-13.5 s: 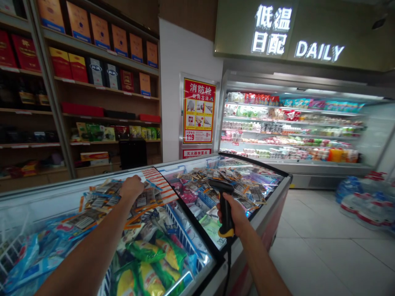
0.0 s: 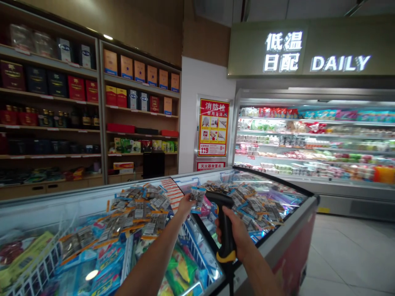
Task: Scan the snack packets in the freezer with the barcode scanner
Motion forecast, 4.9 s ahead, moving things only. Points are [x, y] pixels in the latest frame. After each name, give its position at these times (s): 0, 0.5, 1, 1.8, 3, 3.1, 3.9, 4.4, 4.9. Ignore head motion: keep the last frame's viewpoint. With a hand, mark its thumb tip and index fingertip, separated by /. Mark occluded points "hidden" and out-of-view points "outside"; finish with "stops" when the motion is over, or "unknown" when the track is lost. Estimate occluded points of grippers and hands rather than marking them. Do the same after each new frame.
black and yellow barcode scanner: [225, 225] [221, 227] [218, 226] [212, 229] [248, 221] [254, 221] [255, 231] [240, 231] [254, 228]
blue-edged snack packet: [197, 199] [196, 200] [192, 201] [188, 204] [174, 201] hidden hidden hidden hidden
left hand: [197, 201]/[198, 197] [194, 199]/[195, 196] [190, 199]/[192, 196] [186, 199]/[187, 198] [172, 200]/[171, 195] [167, 199]/[165, 193] unknown
right hand: [222, 206]/[217, 215] [220, 208]/[215, 218] [217, 207]/[211, 220] [210, 208]/[204, 219] [246, 205]/[242, 212] [252, 206]/[248, 212] [252, 212]/[246, 218] [236, 210]/[232, 218] [252, 211]/[247, 217]

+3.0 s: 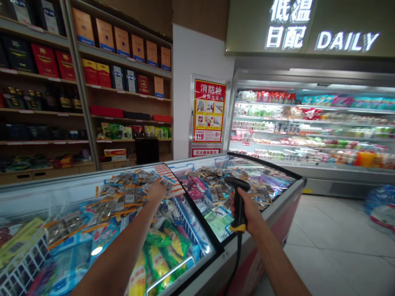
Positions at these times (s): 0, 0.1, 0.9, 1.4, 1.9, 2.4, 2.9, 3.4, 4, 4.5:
black and yellow barcode scanner: [239, 203] [245, 203] [245, 212] [230, 213] [244, 209] [253, 210] [260, 214] [243, 216] [235, 221] [231, 218]
blue-edged snack packet: hidden hidden hidden hidden hidden hidden [223, 197] [207, 181] [193, 177] [194, 176]
right hand: [237, 188]/[234, 195] [243, 189]/[239, 194] [243, 195]/[237, 200] [227, 193]/[223, 201] [243, 194]/[238, 200] [249, 197]/[247, 201] [257, 199]/[253, 205] [240, 199]/[234, 205] [231, 201]/[225, 208] [228, 200]/[223, 206]

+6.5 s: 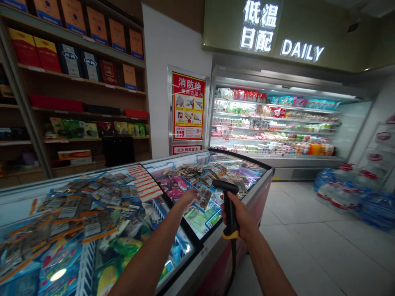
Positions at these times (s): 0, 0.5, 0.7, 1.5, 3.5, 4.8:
black and yellow barcode scanner: [230, 208] [217, 209] [215, 210] [220, 203] [206, 209] [207, 206]
orange-edged snack packet: [203, 196] [191, 186] [189, 186] [141, 190] hidden hidden
left hand: [199, 199]/[200, 193] [187, 191]/[185, 187] [185, 190]/[184, 186] [138, 194]/[138, 187] [180, 186]/[178, 176] unknown
right hand: [228, 192]/[223, 197] [216, 192]/[211, 198] [214, 192]/[209, 198] [219, 188]/[215, 194] [206, 190]/[200, 198] [206, 187]/[200, 194]

